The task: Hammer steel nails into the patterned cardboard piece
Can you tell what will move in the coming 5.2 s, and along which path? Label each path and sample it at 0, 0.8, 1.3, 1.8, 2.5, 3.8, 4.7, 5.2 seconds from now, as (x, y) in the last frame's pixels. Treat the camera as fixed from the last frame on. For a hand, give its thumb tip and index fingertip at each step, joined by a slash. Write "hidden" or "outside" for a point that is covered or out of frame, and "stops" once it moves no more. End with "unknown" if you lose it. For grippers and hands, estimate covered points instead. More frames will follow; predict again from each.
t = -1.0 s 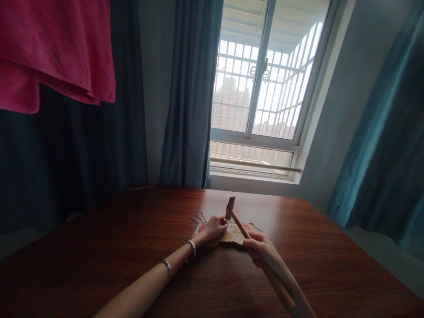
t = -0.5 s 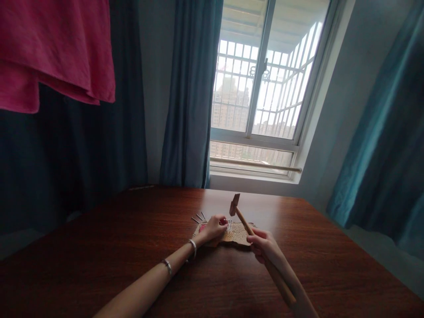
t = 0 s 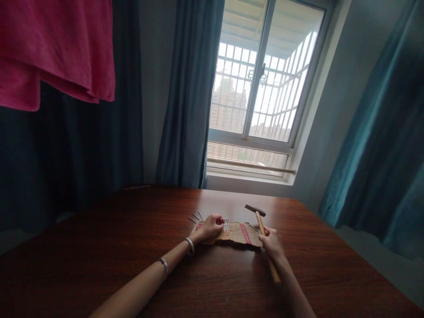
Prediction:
steel nail: (191, 220) (191, 220) (192, 220) (194, 221) hidden (237, 218) (230, 224) (230, 224)
left hand: (223, 225)/(223, 225) (214, 219)/(218, 215) (189, 217)/(185, 218) (195, 222)/(190, 222) unknown
right hand: (261, 236)/(258, 231) (264, 239)/(260, 233) (265, 240)/(262, 238) (264, 239)/(264, 235) (248, 225)/(245, 217) (237, 218)/(236, 218) (231, 222)/(229, 222) (231, 223)/(228, 223)

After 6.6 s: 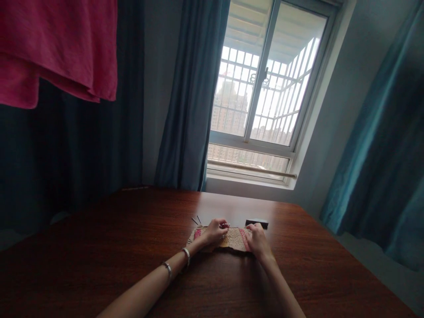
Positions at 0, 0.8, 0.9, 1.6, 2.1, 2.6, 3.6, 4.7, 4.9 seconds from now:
wooden-handled hammer: (260, 227) (265, 242) (263, 241) (257, 245) (256, 245) (257, 245) (259, 244) (267, 250) (268, 250)
left hand: (228, 229)/(229, 228) (227, 230)/(229, 229) (227, 230)/(229, 229) (227, 229)/(229, 229) (228, 229)/(229, 229) (228, 229)/(229, 230) (228, 229)/(229, 231) (209, 254)/(216, 228) (211, 253)/(215, 229)
right hand: (248, 233)/(245, 229) (266, 243)/(263, 249) (265, 243)/(260, 246) (262, 250)/(261, 259) (262, 251)/(261, 260) (262, 250)/(260, 261) (263, 250)/(263, 260) (268, 258)/(264, 253) (269, 258)/(265, 253)

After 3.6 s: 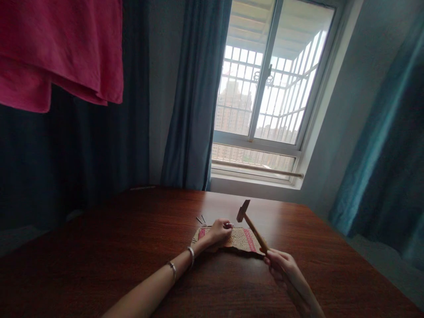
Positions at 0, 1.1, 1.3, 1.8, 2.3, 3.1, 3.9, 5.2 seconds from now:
wooden-handled hammer: (264, 246) (273, 251) (273, 252) (274, 252) (274, 251) stops
steel nail: (199, 221) (199, 221) (199, 221) (199, 221) (199, 221) (199, 219) (239, 220) (235, 230)
left hand: (233, 229)/(233, 231) (214, 254)/(220, 227) (215, 253)/(220, 228) (213, 253)/(219, 229) (205, 215)/(204, 213) (197, 223)/(197, 216) (240, 221)/(238, 225) (219, 213)/(223, 213)
right hand: (268, 252)/(268, 262) (273, 260)/(269, 255) (274, 260)/(270, 255) (276, 262)/(274, 257) (276, 255)/(280, 245) (249, 228)/(247, 223) (240, 224)/(237, 221) (237, 227)/(234, 228)

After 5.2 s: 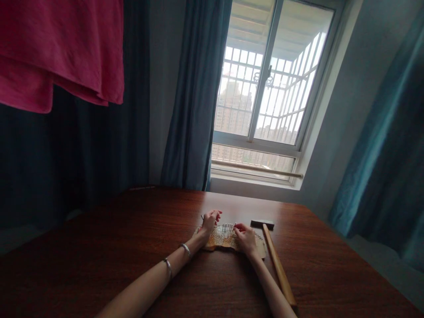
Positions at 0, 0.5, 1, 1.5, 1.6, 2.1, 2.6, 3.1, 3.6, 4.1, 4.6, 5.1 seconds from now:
wooden-handled hammer: (272, 249) (272, 249) (272, 249) (272, 249) (268, 239) (269, 243) (264, 241) (257, 239) stops
left hand: (218, 213)/(222, 213) (230, 224)/(231, 217) (234, 228)/(233, 227) stops

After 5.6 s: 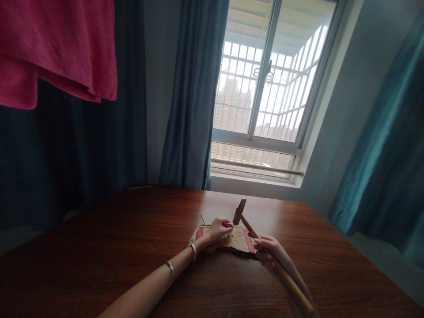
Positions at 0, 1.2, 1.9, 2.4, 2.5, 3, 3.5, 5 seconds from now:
wooden-handled hammer: (258, 241) (268, 245) (274, 251) (274, 251) (274, 251) (272, 252) (271, 252) (275, 252)
left hand: (233, 228)/(232, 229) (231, 229)/(233, 229) (231, 229)/(233, 229) (231, 229)/(233, 229) (231, 229)/(233, 229) (231, 229)/(233, 229) (232, 230)/(233, 229) (201, 220)/(201, 217)
right hand: (255, 241)/(254, 240) (265, 241)/(264, 242) (272, 246)/(268, 243) (273, 248)/(268, 242) (273, 248)/(268, 242) (272, 248)/(268, 241) (270, 246)/(271, 245) (272, 240)/(270, 237)

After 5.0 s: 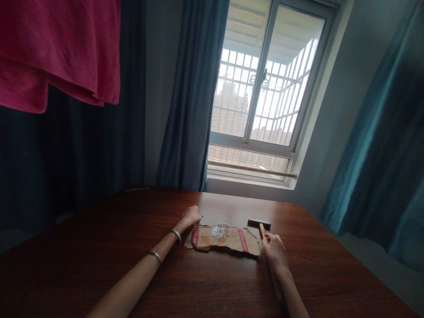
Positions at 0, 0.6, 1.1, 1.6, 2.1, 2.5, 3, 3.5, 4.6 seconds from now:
steel nail: (201, 217) (214, 209) (241, 233) (241, 223) (231, 228) stops
left hand: (198, 220)/(198, 218) (212, 212)/(212, 213) (242, 235)/(240, 236) (228, 211)/(229, 215) (215, 212)/(219, 216) (216, 213)/(219, 217) (223, 215)/(223, 218) (230, 229)/(231, 226) (232, 227)/(231, 227)
right hand: (266, 238)/(264, 235) (258, 233)/(254, 230) (244, 234)/(240, 232) (242, 224)/(239, 224) (233, 224)/(231, 225) (232, 226)/(229, 225) (231, 227)/(229, 227) (230, 229)/(228, 229) (232, 229)/(228, 230)

